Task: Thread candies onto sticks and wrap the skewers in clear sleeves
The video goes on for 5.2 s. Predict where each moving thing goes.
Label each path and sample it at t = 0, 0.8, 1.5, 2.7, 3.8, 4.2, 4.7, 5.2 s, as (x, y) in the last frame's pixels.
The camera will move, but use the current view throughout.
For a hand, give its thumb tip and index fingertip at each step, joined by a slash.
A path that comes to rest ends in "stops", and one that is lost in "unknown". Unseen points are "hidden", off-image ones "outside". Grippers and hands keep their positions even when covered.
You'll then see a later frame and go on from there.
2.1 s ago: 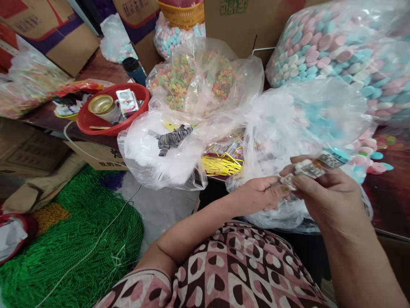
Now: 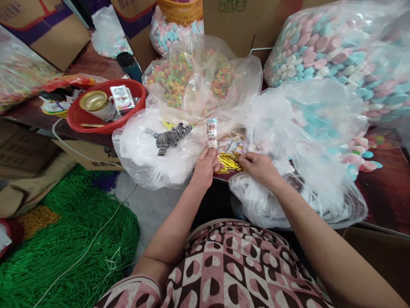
marshmallow skewer in printed clear wrapper: (211, 135) (239, 136) (234, 139) hidden (256, 143) (268, 149) (260, 145) (262, 144)
gold twist tie: hidden (237, 152) (238, 154) (237, 158) (251, 161) (260, 171) (255, 163) (256, 162)
left hand: (217, 143)/(218, 154) (242, 153)/(240, 160) (233, 149)/(235, 160) unknown
right hand: (241, 158)/(239, 165) (248, 156)/(247, 160) (242, 155)/(242, 161) (242, 159)/(239, 162) (253, 162)/(251, 162) (257, 161)/(253, 162) (257, 161)/(254, 167) (257, 164)/(255, 168)

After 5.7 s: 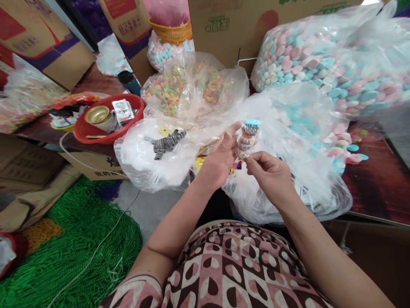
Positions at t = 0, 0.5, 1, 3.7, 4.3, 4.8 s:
marshmallow skewer in printed clear wrapper: (247, 139) (241, 141) (245, 161) hidden hidden hidden
clear printed candy sleeve: hidden hidden hidden hidden (268, 161) (282, 174)
left hand: (229, 131)/(250, 127) (228, 137)/(254, 160) (236, 147)/(250, 175) (218, 135)/(218, 136) (251, 150)/(246, 149) (272, 166)/(263, 171)
right hand: (246, 159)/(245, 164) (252, 150)/(250, 153) (255, 152)/(250, 156) (334, 196)/(331, 189) (290, 150)/(284, 142) (301, 160)/(300, 152)

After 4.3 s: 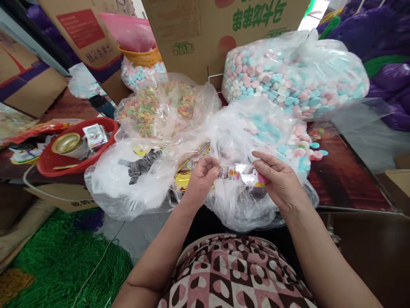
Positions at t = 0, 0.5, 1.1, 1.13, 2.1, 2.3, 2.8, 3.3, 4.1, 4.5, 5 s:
clear printed candy sleeve: (238, 174) (252, 184) (255, 182) (256, 182) (264, 184) (256, 181) (249, 176) (247, 169) (253, 183) (255, 187) (266, 188)
pink, white and green candy skewer: hidden hidden hidden hidden hidden hidden (306, 147) (330, 153) (298, 180) (301, 194) (305, 164)
left hand: (221, 166)/(217, 164) (242, 178)/(237, 184) (245, 179)/(242, 178) (246, 181)/(242, 180) (254, 182)/(245, 190) (245, 173)/(238, 190) (238, 168)/(231, 184) (235, 164)/(229, 182) (234, 174)/(231, 190) (237, 176)/(231, 192) (245, 182)/(237, 194)
right hand: (254, 162)/(251, 153) (266, 169)/(266, 161) (270, 175)/(269, 184) (271, 175)/(269, 185) (280, 173)/(279, 195) (319, 154)/(306, 166) (300, 157)/(299, 165) (333, 179)/(326, 180) (320, 199)/(312, 199) (332, 211)/(322, 209) (319, 194)/(307, 192)

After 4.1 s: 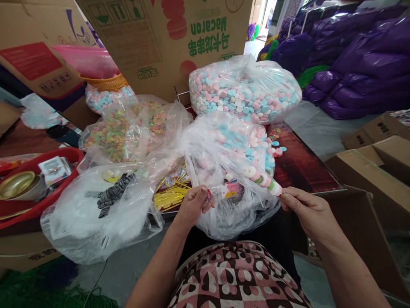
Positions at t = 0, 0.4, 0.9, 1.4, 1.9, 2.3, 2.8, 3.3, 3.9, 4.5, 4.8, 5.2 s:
clear printed candy sleeve: (224, 192) (226, 195) (236, 194) (230, 197) (220, 191) (223, 193) (226, 195) (227, 195) (231, 200) (230, 200) (231, 201) (229, 203)
pink, white and green candy skewer: (263, 181) (265, 193) (260, 167) (220, 191) (286, 167) (259, 193) (260, 201) (259, 200) (259, 204) (250, 203) (248, 204) (243, 206)
left hand: (205, 187)/(207, 202) (206, 189)/(208, 205) (218, 192)/(214, 205) (223, 195)/(219, 206) (203, 184)/(205, 198) (203, 186)/(204, 202) (207, 188)/(207, 202) (210, 188)/(208, 201) (217, 197)/(207, 207) (220, 194)/(210, 204) (219, 193)/(212, 198) (219, 196)/(211, 199)
right hand: (281, 194)/(277, 195) (287, 205)/(283, 204) (274, 192)/(267, 192) (241, 205)/(237, 209) (284, 195)/(283, 199) (278, 210)/(269, 212) (282, 214)/(276, 217) (282, 216)/(281, 215) (284, 215)/(281, 214) (274, 213)/(270, 209) (270, 211)/(268, 210) (264, 214)/(263, 214)

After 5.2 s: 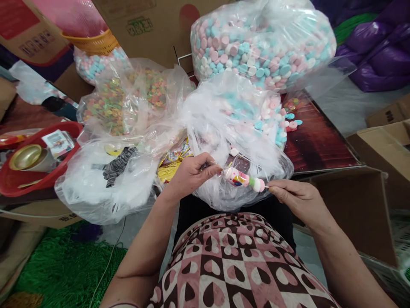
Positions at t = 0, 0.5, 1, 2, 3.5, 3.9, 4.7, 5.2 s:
clear printed candy sleeve: (232, 175) (223, 159) (225, 160) (219, 156) (220, 158) (220, 153) (244, 162) (222, 153)
pink, white and green candy skewer: (245, 180) (240, 168) (233, 166) (225, 164) (220, 158) (221, 157) (242, 165) (221, 155)
left hand: (221, 167)/(212, 171) (176, 149)/(216, 129) (224, 149)/(226, 142) (231, 156)/(236, 159) (220, 151)/(226, 140) (235, 162)/(243, 165) (241, 177)/(235, 182) (217, 172)/(217, 175)
right hand: (268, 187)/(266, 188) (258, 180)/(253, 186) (250, 181)/(242, 184) (238, 180)/(233, 188) (236, 180)/(232, 185) (231, 183)/(229, 193) (230, 168)/(237, 159) (207, 156)/(212, 149)

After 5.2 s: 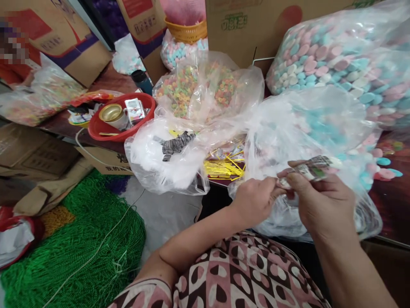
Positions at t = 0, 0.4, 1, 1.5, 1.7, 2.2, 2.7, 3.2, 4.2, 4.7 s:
clear printed candy sleeve: (305, 173) (209, 136) (208, 140) (212, 139) (217, 141) (216, 139) (228, 142) (256, 149) (285, 158) (279, 151)
pink, white and green candy skewer: (301, 175) (209, 139) (208, 142) (212, 141) (217, 142) (216, 141) (228, 143) (255, 152) (283, 161) (278, 154)
gold twist tie: hidden hidden (237, 162) (241, 157) (240, 157) (237, 162) (238, 167) (251, 167) (274, 178) (269, 168)
left hand: (284, 190)/(280, 192) (213, 148)/(216, 159) (213, 150)/(217, 161) (218, 150)/(220, 161) (222, 149)/(226, 158) (224, 145)/(226, 157) (234, 151)/(236, 163) (258, 168)/(253, 176) (276, 172)/(275, 193) (270, 169)/(266, 181)
right hand: (288, 170)/(292, 164) (236, 169)/(236, 171) (244, 164)/(243, 168) (247, 161)/(247, 165) (245, 160)/(247, 164) (245, 163)/(243, 165) (242, 170)/(237, 170) (258, 170)/(252, 170) (273, 174)/(267, 182) (273, 171)/(267, 173)

